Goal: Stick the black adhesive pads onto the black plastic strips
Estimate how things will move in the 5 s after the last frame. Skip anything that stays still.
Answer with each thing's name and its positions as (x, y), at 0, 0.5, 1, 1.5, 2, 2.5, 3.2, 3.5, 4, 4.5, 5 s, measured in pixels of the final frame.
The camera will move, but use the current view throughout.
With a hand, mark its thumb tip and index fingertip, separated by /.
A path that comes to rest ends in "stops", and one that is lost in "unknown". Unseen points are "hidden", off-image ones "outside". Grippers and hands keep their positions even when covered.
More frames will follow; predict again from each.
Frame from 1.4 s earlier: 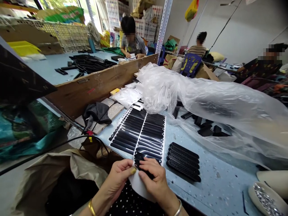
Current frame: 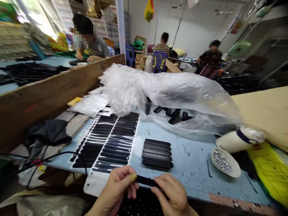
black lattice plastic strip: (158, 163) (158, 163) (156, 168) (153, 169) (153, 169) (153, 169) (152, 168) stops
black adhesive pad: (148, 181) (166, 166) (165, 167) (154, 164) stops
left hand: (141, 174)/(138, 182) (142, 162)/(140, 160) (141, 165)/(144, 159) (142, 165)/(144, 160) (141, 165)/(145, 160) (142, 165)/(145, 160) (143, 164)/(147, 160) stops
right hand: (156, 188)/(151, 179) (178, 172)/(173, 165) (173, 173)/(168, 168) (165, 169)/(159, 164) (164, 167)/(158, 163) (163, 167)/(157, 164) (163, 167)/(157, 165) (163, 166)/(157, 165) (163, 166)/(158, 162) (164, 168)/(159, 161) (164, 171)/(161, 161)

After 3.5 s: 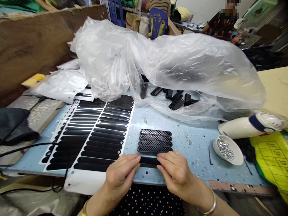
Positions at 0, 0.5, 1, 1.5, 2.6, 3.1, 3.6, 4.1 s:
black lattice plastic strip: (149, 163) (149, 162) (149, 162) (149, 162) (154, 159) stops
black adhesive pad: (149, 161) (149, 160) (150, 160) (151, 160) (158, 159) stops
thin black hex key: (210, 155) (210, 155) (210, 155) (210, 155) (189, 167) (184, 167) (185, 167) (186, 169)
left hand: (137, 164)/(144, 158) (137, 164)/(143, 159) (138, 163)/(144, 158) (139, 163)/(144, 157) (172, 166)/(176, 164) (170, 166)/(174, 161) (169, 167)/(175, 164) (172, 165)/(176, 163)
right hand: (162, 164)/(154, 162) (161, 164)/(155, 159) (163, 165)/(156, 158) (163, 169)/(159, 158) (194, 172)/(187, 166) (189, 171)/(180, 172) (186, 168)/(180, 171) (192, 176)/(182, 174)

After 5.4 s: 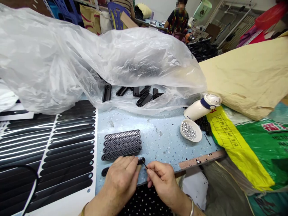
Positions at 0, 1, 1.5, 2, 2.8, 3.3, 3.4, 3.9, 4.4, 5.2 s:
black lattice plastic strip: (123, 167) (123, 165) (125, 167) (124, 168) (125, 169) (125, 168) (126, 168) (125, 168) (126, 169) (117, 175)
black adhesive pad: (123, 166) (123, 164) (125, 166) (125, 166) (125, 166) (126, 166) (126, 166) (125, 165) (126, 167) (117, 173)
thin black hex key: (147, 167) (179, 141) stops
left hand: (138, 165)/(142, 162) (138, 164)/(141, 159) (135, 167)/(141, 163) (103, 178)/(109, 171) (105, 176)/(114, 171) (104, 175)/(114, 171) (104, 175)/(114, 171) (104, 175)/(113, 170) (104, 175)/(114, 171) (93, 183)/(102, 180)
right hand: (148, 170)/(146, 178) (181, 149)/(177, 144) (144, 162)/(145, 170) (144, 161)/(146, 169) (144, 164)/(147, 171) (145, 163)/(149, 171) (145, 163)/(149, 171) (142, 162)/(141, 160) (139, 158)/(141, 168) (123, 168)/(123, 173)

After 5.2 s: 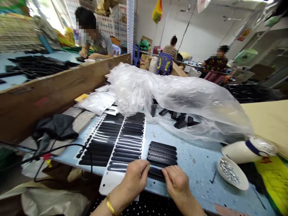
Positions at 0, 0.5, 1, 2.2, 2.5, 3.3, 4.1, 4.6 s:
black lattice plastic strip: (156, 174) (162, 174) stops
black lattice plastic strip: (162, 161) (162, 161) (162, 161) (162, 161) (162, 161) (162, 161) (159, 155) (161, 158)
black adhesive pad: (156, 172) (162, 173) stops
black adhesive pad: hidden hidden (115, 192) (165, 162) (168, 163) (168, 154) (173, 156) (163, 155)
white sheet of black pads: (127, 148) (126, 151) (124, 159) (125, 146) stops
left hand: (147, 167)/(150, 170) (105, 180)/(103, 193) (105, 195)/(112, 190) unknown
right hand: (164, 168)/(162, 173) (119, 178)/(113, 173) (112, 194)/(109, 183) (165, 163)/(163, 159) (173, 164)/(171, 160) (171, 158)/(168, 153) (176, 157)/(174, 156) (168, 157)/(166, 155)

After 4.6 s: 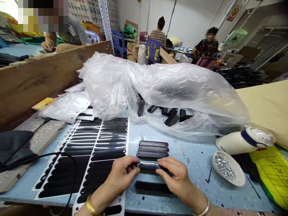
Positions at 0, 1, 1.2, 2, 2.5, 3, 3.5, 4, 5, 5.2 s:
left hand: (137, 168)/(141, 166) (138, 168)/(141, 166) (138, 167)/(141, 166) (137, 166)/(140, 160) (137, 166)/(139, 160) (137, 166)/(140, 164) (137, 166)/(141, 163) (137, 166)/(140, 165) (138, 166)/(141, 163) (139, 166)/(143, 162)

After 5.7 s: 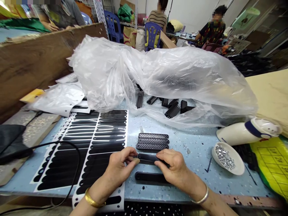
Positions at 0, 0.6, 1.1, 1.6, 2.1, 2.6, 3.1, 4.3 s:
black lattice plastic strip: (151, 160) (151, 160) (150, 159) (151, 159) (154, 158) (153, 160) (151, 161) (155, 168)
black adhesive pad: (151, 158) (151, 158) (151, 158) (151, 157) (154, 156) (153, 159) (151, 160) (155, 166)
left hand: (136, 158)/(138, 154) (139, 159)/(143, 162) (139, 159)/(143, 160) (139, 158)/(143, 160) (137, 159)/(141, 152) (143, 162)/(143, 159) (146, 162)/(147, 160) unknown
right hand: (157, 160)/(154, 160) (157, 161)/(153, 158) (158, 162)/(154, 155) (160, 162)/(157, 155) (178, 153)/(173, 156) (157, 161)/(160, 156) (160, 153)/(159, 161) (150, 189)/(141, 190)

